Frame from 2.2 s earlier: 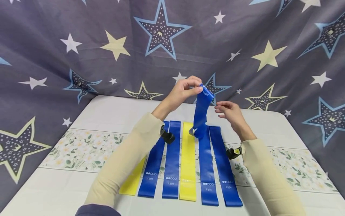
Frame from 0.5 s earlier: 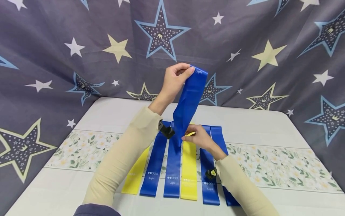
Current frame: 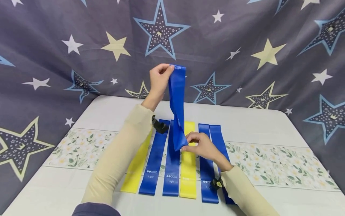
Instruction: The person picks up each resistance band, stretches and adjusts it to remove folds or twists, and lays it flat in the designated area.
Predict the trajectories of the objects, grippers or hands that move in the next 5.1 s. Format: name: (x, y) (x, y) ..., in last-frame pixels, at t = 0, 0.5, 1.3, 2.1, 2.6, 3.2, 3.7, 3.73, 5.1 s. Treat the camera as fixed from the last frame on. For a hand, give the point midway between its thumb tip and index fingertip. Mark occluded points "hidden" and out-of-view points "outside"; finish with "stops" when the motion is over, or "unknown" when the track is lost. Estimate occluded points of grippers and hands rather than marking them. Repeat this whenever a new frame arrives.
blue resistance band: (177, 108) (179, 108) (182, 106) (176, 101) (181, 98) (180, 105) (194, 106) (195, 107) (201, 107)
left hand: (170, 68) (153, 73) (155, 74) (168, 68) (178, 70) (180, 72) (175, 89) (174, 89) (195, 120)
right hand: (181, 147) (200, 134) (207, 131) (192, 121) (183, 92) (184, 96) (196, 80) (196, 80) (199, 78)

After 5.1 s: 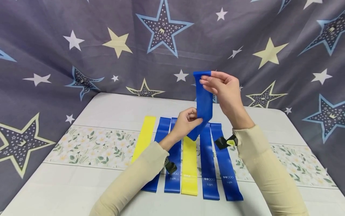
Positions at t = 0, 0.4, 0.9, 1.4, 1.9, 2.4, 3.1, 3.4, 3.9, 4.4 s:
blue resistance band: (204, 106) (206, 110) (210, 111) (199, 104) (199, 102) (204, 107) (201, 106) (200, 108) (206, 113) (212, 110)
left hand: (197, 118) (192, 131) (192, 139) (175, 128) (170, 119) (178, 132) (174, 132) (170, 136) (177, 133) (202, 129)
right hand: (203, 76) (211, 76) (222, 76) (221, 77) (225, 77) (229, 77) (228, 75) (224, 80) (223, 80) (220, 83)

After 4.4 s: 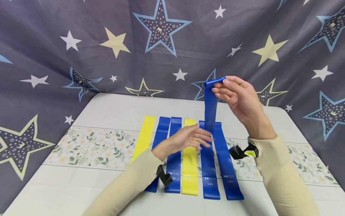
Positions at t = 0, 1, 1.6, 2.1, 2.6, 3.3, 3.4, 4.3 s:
blue resistance band: (211, 109) (199, 113) (206, 131) (219, 146) (236, 152) (240, 159) stops
left hand: (202, 129) (191, 100) (196, 104) (208, 112) (224, 121) (225, 122) (223, 121) (216, 122)
right hand: (218, 82) (210, 133) (211, 155) (221, 178) (240, 189) (248, 194) (248, 194) (249, 180)

